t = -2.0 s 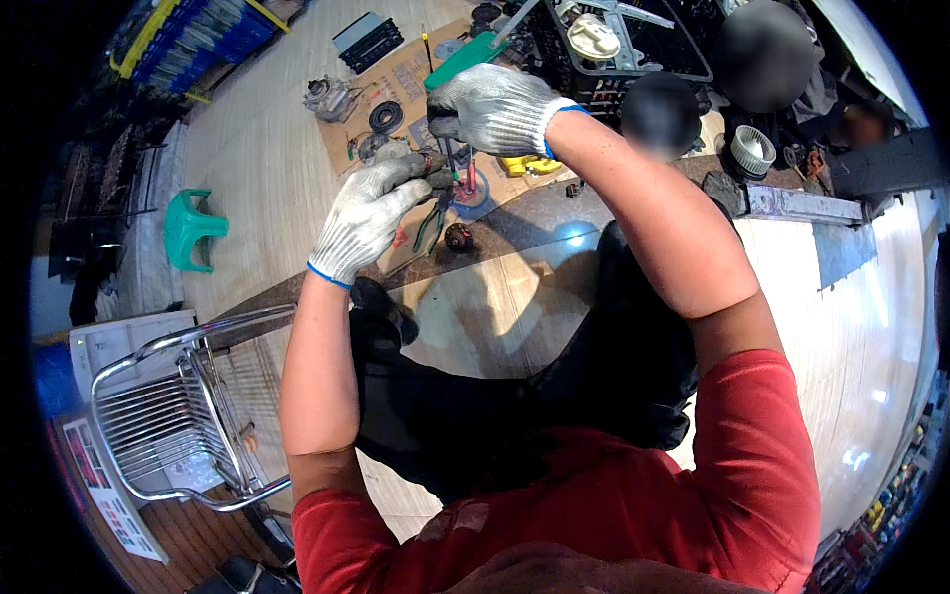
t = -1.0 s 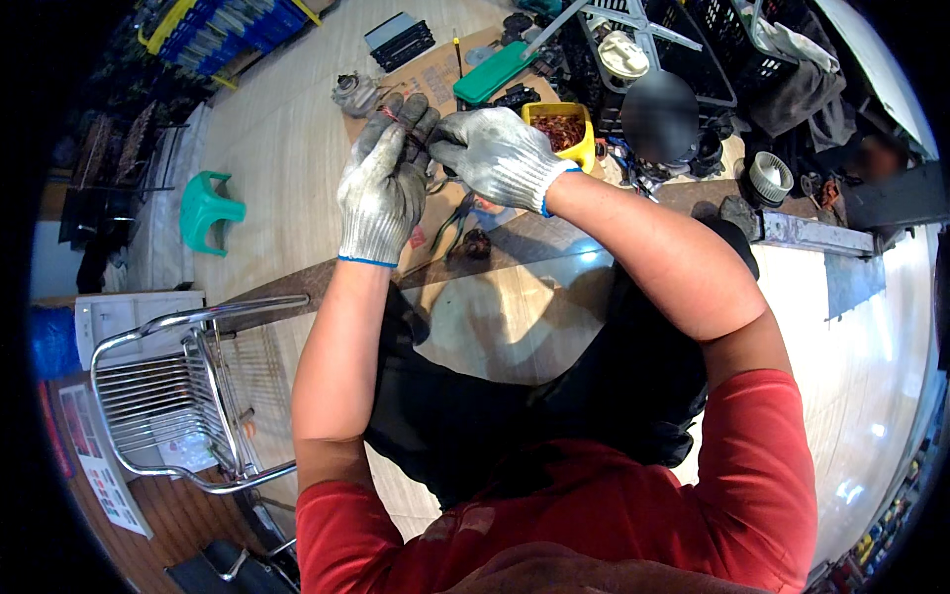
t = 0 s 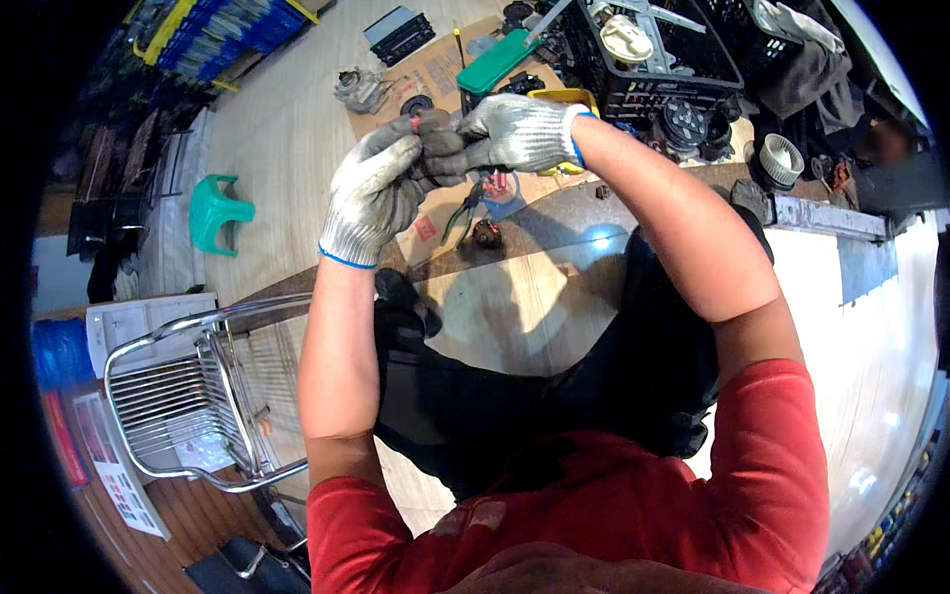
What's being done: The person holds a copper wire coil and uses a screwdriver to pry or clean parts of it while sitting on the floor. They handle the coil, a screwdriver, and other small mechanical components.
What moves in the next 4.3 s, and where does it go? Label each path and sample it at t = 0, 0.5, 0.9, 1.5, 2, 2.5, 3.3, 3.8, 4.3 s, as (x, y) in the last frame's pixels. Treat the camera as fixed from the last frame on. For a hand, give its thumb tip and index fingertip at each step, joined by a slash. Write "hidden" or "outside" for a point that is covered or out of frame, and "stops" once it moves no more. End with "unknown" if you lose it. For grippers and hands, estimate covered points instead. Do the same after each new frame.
copper wire coil: (419, 141) (457, 148) (428, 119) (393, 128) (430, 152) (448, 141) (397, 130) (381, 138) (400, 149)
left hand: (404, 141)/(439, 118) (451, 166)/(459, 153) (417, 131)/(424, 114) (367, 115)/(383, 93) (418, 153)/(445, 137) (443, 153)/(445, 137) (375, 121)/(387, 96) (352, 120)/(366, 96) (384, 154)/(420, 131)
right hand: (469, 165)/(467, 157) (469, 119)/(478, 105) (449, 133)/(464, 124) (451, 156)/(438, 151) (467, 148)/(469, 138) (464, 120)/(470, 105) (437, 154)/(442, 142) (442, 185)/(440, 184) (453, 173)/(467, 163)

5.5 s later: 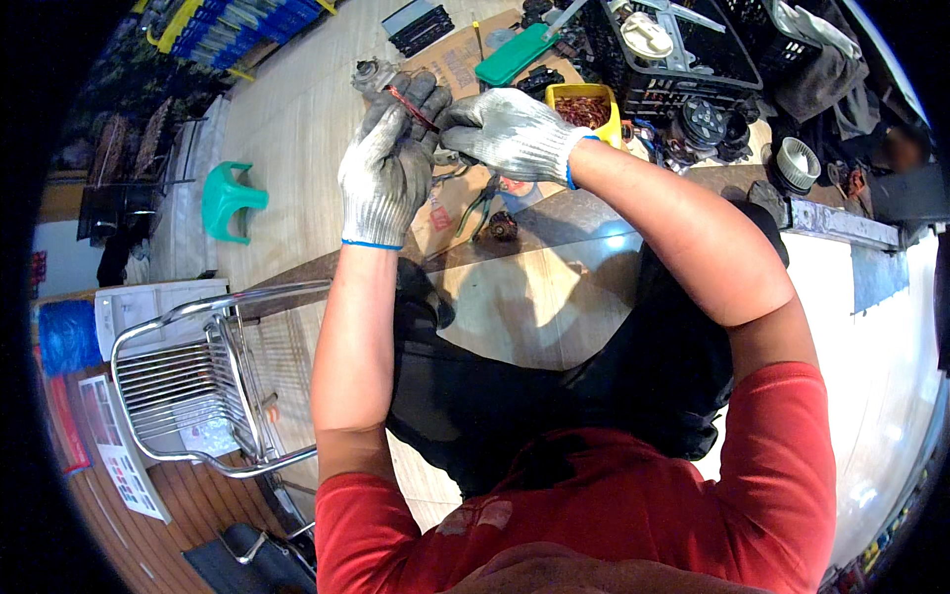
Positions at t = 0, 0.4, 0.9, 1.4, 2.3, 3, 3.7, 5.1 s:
copper wire coil: (411, 108) (404, 115) (465, 151) (446, 118) (363, 110) (277, 142) (273, 159) (414, 125)
left hand: (390, 109)/(404, 77) (376, 104)/(397, 77) (450, 157)/(463, 149) (438, 127)/(438, 114) (312, 111)/(329, 90) (230, 148)/(238, 134) (227, 160)/(233, 142) (399, 120)/(430, 111)
right hand: (450, 137)/(453, 131) (453, 146)/(463, 139) (490, 118)/(497, 110) (472, 115)/(481, 105) (467, 144)/(462, 134) (502, 116)/(503, 107) (541, 110)/(543, 103) (465, 115)/(463, 108)

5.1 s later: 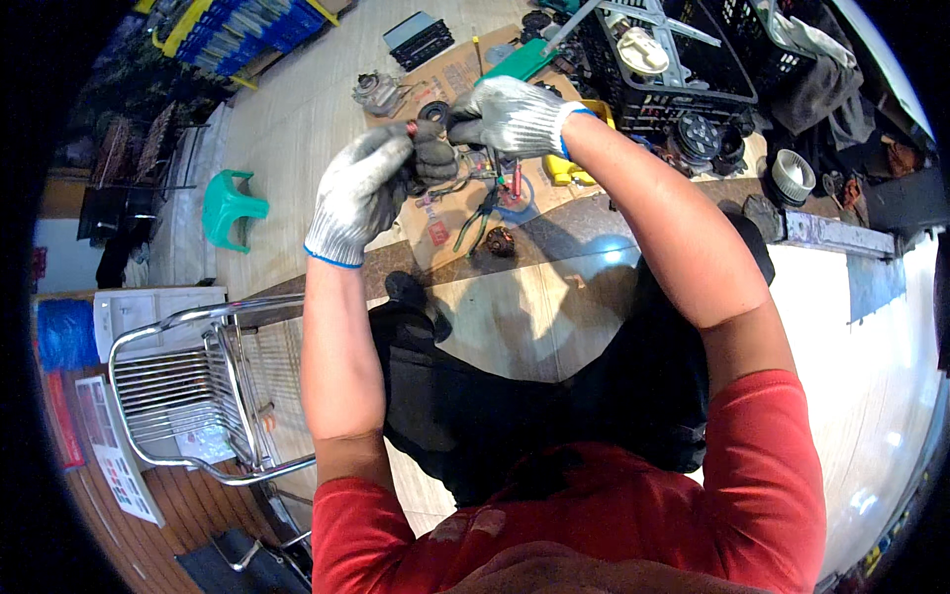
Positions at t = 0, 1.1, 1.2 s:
left hand: (397, 138)/(427, 129) (377, 126)/(397, 106) (382, 128)/(403, 108)
right hand: (461, 133)/(459, 126) (438, 106)/(431, 98) (435, 108)/(424, 100)

